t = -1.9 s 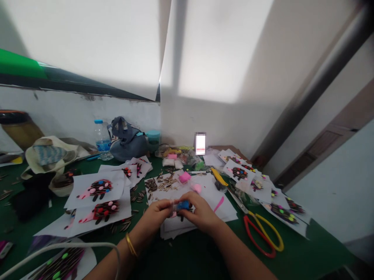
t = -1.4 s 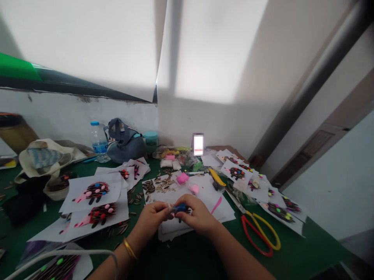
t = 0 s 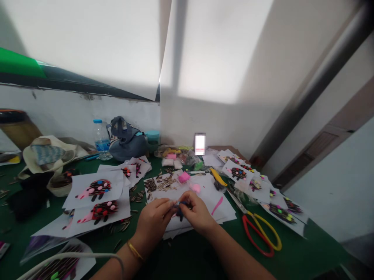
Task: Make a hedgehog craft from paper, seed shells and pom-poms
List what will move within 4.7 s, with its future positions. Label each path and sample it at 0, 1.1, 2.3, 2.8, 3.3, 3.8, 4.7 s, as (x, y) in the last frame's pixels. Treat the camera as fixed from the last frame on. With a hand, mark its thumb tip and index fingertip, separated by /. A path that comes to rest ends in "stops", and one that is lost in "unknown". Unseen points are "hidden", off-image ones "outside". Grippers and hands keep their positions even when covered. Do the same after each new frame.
blue clay in clear wrapper: (178, 207) (179, 209) (189, 207) (192, 192) (210, 186) (213, 186) (213, 186)
left hand: (174, 209)/(176, 205) (173, 208)/(176, 204) (174, 206)/(176, 206) (172, 203)/(173, 198) (174, 205)/(174, 202) (175, 207)/(175, 206) (179, 209)/(178, 215)
right hand: (178, 205)/(181, 203) (180, 205)/(181, 203) (184, 209)/(181, 208) (193, 197)/(187, 188) (210, 185)/(211, 183) (186, 200)/(182, 192) (174, 213)/(175, 210)

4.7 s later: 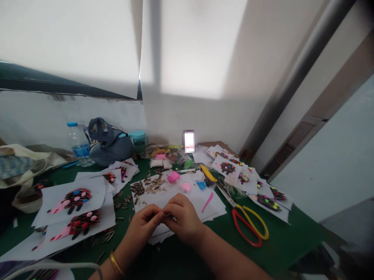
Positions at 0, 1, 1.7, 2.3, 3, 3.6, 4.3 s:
left hand: (165, 213)/(165, 219) (160, 209)/(162, 207) (162, 211)/(163, 210) (163, 212)/(165, 208) (161, 209)/(164, 213) (163, 211)/(162, 222) (162, 210)/(162, 221)
right hand: (160, 218)/(161, 215) (160, 219)/(159, 204) (160, 220)/(159, 206) (159, 219)/(159, 205) (159, 221)/(158, 205) (159, 220)/(157, 211) (163, 217)/(162, 210)

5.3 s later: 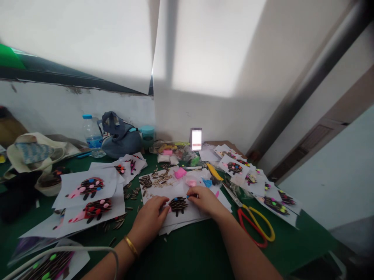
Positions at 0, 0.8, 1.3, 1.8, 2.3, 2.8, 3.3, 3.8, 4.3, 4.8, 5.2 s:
light pink clay in clear wrapper: (192, 183) (192, 183) (192, 183) (192, 183) (192, 183) (192, 183) (192, 183) (192, 183) (192, 183) (191, 184) (179, 196)
right hand: (190, 198)/(187, 197) (188, 199)/(183, 198) (188, 200)/(185, 198) (187, 200)/(184, 195) (188, 198)/(184, 197) (189, 199)/(185, 198) (182, 201)/(180, 200) (179, 206)/(177, 205) (185, 193)/(183, 195) (192, 187)/(190, 178) (181, 199)/(175, 192)

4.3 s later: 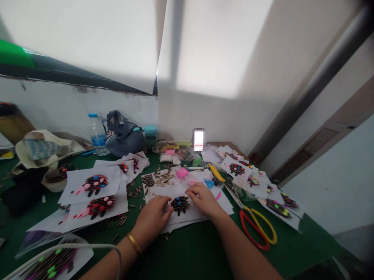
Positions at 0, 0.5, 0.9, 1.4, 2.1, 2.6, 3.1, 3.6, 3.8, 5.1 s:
light pink clay in clear wrapper: (192, 183) (193, 184) (181, 195) (179, 199) (182, 200) (202, 183) (206, 184) stops
small pink clay ball: hidden hidden hidden hidden (170, 201) (168, 196) hidden hidden hidden (160, 189)
left hand: (171, 207)/(172, 201) (171, 207)/(172, 200) (170, 200)/(171, 195) (171, 200)/(172, 196) (172, 201)/(170, 200) (168, 195)/(170, 195) (171, 198)/(174, 201) (176, 204)/(174, 212) (172, 198)/(172, 202) (138, 188)/(164, 185)
right hand: (188, 193)/(185, 194) (194, 187)/(193, 178) (183, 199)/(177, 191) (178, 206)/(175, 195) (182, 206)/(178, 196) (202, 183)/(199, 180) (182, 199)/(179, 190) (177, 207)/(175, 208) (182, 197)/(179, 197) (149, 266)/(147, 214)

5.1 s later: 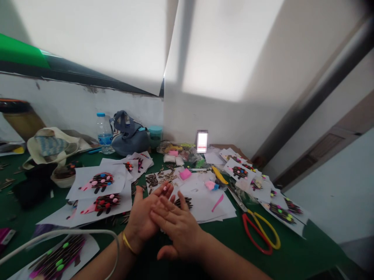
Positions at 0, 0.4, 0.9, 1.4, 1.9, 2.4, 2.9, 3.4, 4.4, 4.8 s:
left hand: (144, 186)/(168, 184) (147, 186)/(170, 185) (147, 187)/(171, 187) (145, 186)/(168, 185) (146, 186)/(169, 184) (156, 188)/(166, 188) (158, 189)/(168, 189) (158, 189)/(168, 189) (164, 192)/(169, 189) (174, 196)/(174, 199)
right hand: (154, 262)/(152, 212) (155, 260)/(151, 213) (154, 258)/(153, 209) (152, 263)/(150, 213) (161, 221)/(156, 217) (192, 195)/(191, 195) (188, 196)/(186, 195) (187, 196)/(185, 196) (187, 196)/(185, 195) (180, 200)/(177, 192)

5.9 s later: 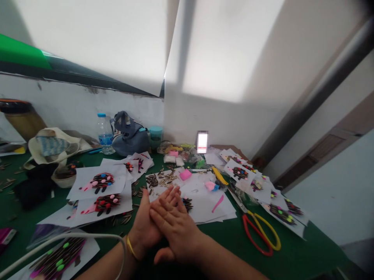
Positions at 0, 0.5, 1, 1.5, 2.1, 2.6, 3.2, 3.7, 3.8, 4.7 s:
small pink clay ball: hidden hidden hidden hidden hidden hidden (190, 195) (192, 201) (191, 204) (188, 205)
left hand: (148, 186)/(171, 184) (144, 185)/(168, 182) (144, 185)/(168, 183) (142, 185)/(167, 182) (144, 186)/(167, 183) (147, 185)/(169, 183) (152, 184)/(168, 183) (159, 187)/(169, 190) stops
right hand: (155, 261)/(156, 208) (157, 255)/(156, 208) (155, 260)/(153, 211) (154, 265)/(150, 217) (154, 263)/(151, 216) (161, 231)/(153, 217) (189, 199)/(186, 196) (193, 203)/(192, 203) (192, 204)/(191, 204) (189, 206)/(188, 205)

